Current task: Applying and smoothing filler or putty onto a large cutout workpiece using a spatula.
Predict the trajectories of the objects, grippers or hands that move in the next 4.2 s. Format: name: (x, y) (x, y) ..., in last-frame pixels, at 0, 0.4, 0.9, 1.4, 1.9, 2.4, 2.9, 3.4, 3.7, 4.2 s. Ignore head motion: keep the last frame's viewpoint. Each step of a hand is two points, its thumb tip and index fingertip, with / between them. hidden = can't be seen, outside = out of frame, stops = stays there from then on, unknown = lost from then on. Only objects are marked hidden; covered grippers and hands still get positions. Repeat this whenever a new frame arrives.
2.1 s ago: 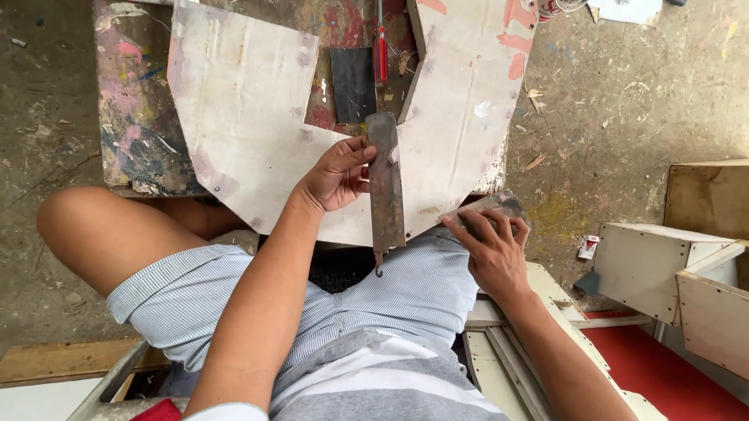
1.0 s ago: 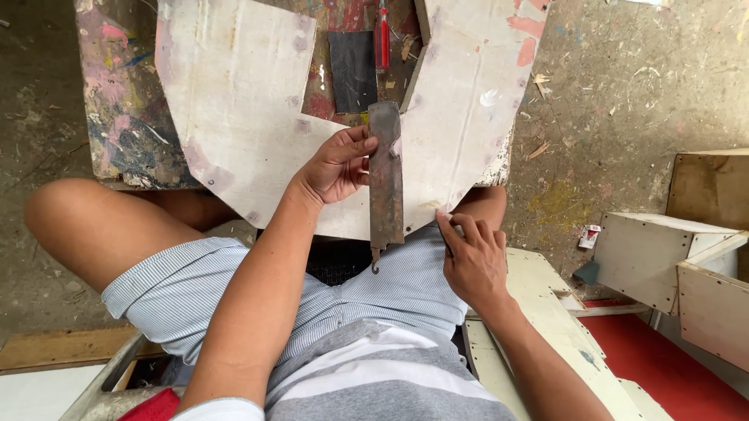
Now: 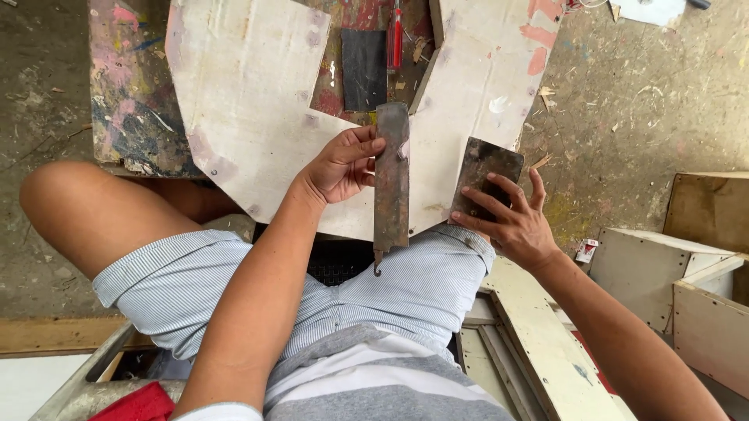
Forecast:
long narrow metal blade with hook: (392, 177) (390, 175) (411, 177) (432, 203) (511, 312) (354, 144) (367, 168) (342, 177) (342, 173) (373, 139)
wide rectangular metal spatula: (487, 182) (502, 196) (559, 225) (486, 231) (517, 217) (470, 243) (420, 238) (511, 248) (462, 236) (448, 235)
left hand: (384, 137)/(385, 142) (382, 137)/(381, 140) (388, 144)/(389, 149) (420, 170)/(417, 165) (483, 248)/(472, 255) (320, 145)/(322, 153) (367, 179)/(359, 188) (324, 184)/(306, 204) (308, 149)/(306, 150) (340, 129)/(337, 131)
right hand: (484, 216)/(452, 217) (498, 234)/(470, 233) (568, 245)/(594, 222) (493, 205)/(463, 166) (472, 197)/(465, 201) (491, 213)/(484, 208) (446, 195)/(436, 189) (547, 235)/(537, 198) (469, 252)/(446, 235) (435, 257)/(406, 235)

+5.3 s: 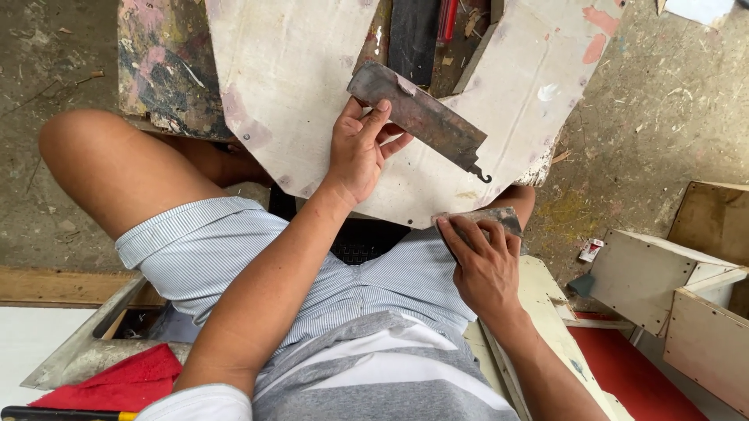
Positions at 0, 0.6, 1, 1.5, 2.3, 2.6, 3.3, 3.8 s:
wide rectangular metal spatula: (480, 229) (478, 234) (470, 230) (469, 221) (468, 220) (458, 223) (456, 217) (521, 212)
right hand: (467, 250)/(440, 219) (481, 252)/(455, 224) (469, 248)/(445, 223) (456, 249)/(421, 229) (454, 250)/(423, 235) (445, 242)/(423, 219) (437, 241)/(410, 229) (518, 240)/(486, 220)

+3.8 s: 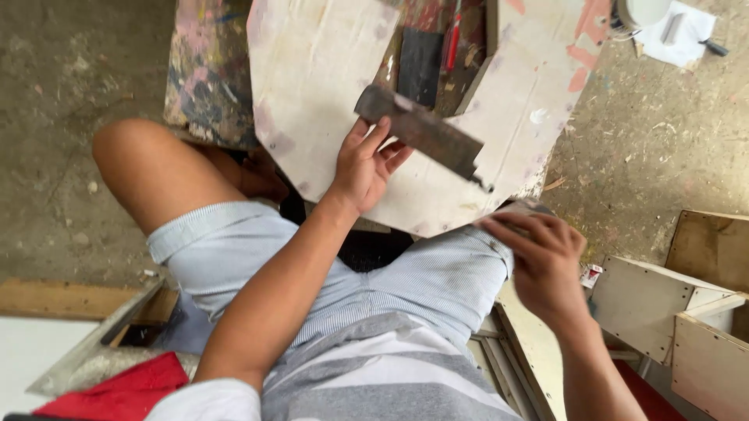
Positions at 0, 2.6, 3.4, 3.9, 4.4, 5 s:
long narrow metal blade with hook: (421, 131) (396, 126) (392, 128) (394, 119) (440, 166) (430, 181)
wide rectangular metal spatula: (517, 213) hidden hidden (456, 223) (529, 241) (630, 243)
left hand: (388, 116)/(387, 114) (335, 105)/(346, 98) (358, 126)/(343, 100) (402, 156)/(399, 131) (427, 170)/(439, 146) (429, 160)/(443, 152)

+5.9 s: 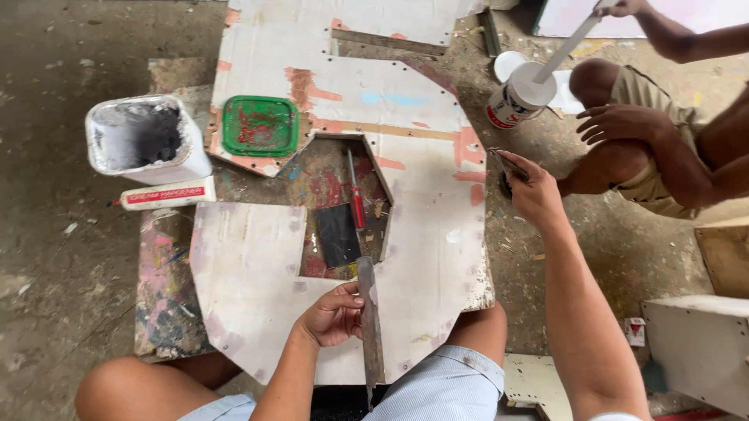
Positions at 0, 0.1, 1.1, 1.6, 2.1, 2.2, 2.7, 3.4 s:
wide rectangular metal spatula: (509, 168) (495, 159) (402, 139) (412, 150) (412, 147) (411, 147) (406, 141) (392, 114)
right hand: (512, 175)/(498, 155) (502, 168)/(480, 146) (396, 153)/(377, 145) (398, 164)/(382, 161) (398, 162)/(377, 157) (402, 159)/(375, 151) (403, 150)/(373, 145) (394, 135)/(376, 144)

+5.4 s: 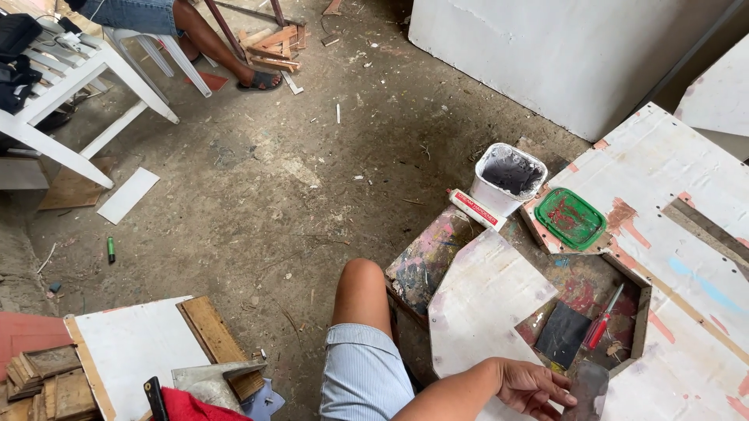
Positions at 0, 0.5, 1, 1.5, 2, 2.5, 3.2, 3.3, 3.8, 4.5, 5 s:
long narrow metal blade with hook: (585, 398) (586, 396) (588, 407) outside (594, 417) (589, 375) (601, 370) (607, 382) (549, 397) (521, 391) (524, 393)
left hand: (569, 401)/(577, 394) (567, 397)/(576, 393) (577, 400)/(583, 395) (601, 398)/(591, 399) (588, 388)/(588, 389) (578, 356)/(573, 364) (597, 391)/(582, 393) (596, 398)/(579, 401) (550, 371)/(550, 367) (525, 366)/(535, 366) (525, 367)/(534, 366)

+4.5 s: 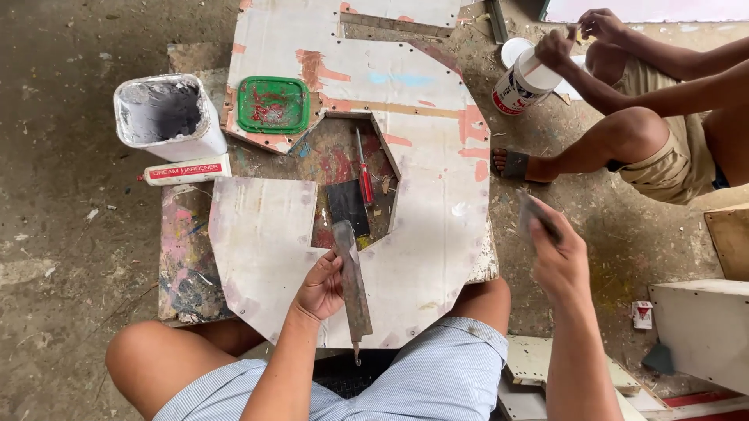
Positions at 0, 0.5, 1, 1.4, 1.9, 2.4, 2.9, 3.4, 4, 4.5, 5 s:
wide rectangular metal spatula: (536, 219) (481, 169) (524, 213) (553, 218) (523, 159) (503, 144) (509, 150) (502, 145) (506, 139) (509, 141) (511, 146)
right hand: (530, 221)/(528, 201) (474, 175)/(461, 159) (525, 219)/(514, 195) (552, 226)/(543, 201) (528, 168)/(517, 146) (504, 148)/(492, 130) (506, 170)/(492, 151) (508, 152)/(489, 139) (513, 142)/(486, 131) (516, 144)/(491, 130) (512, 149)/(486, 142)

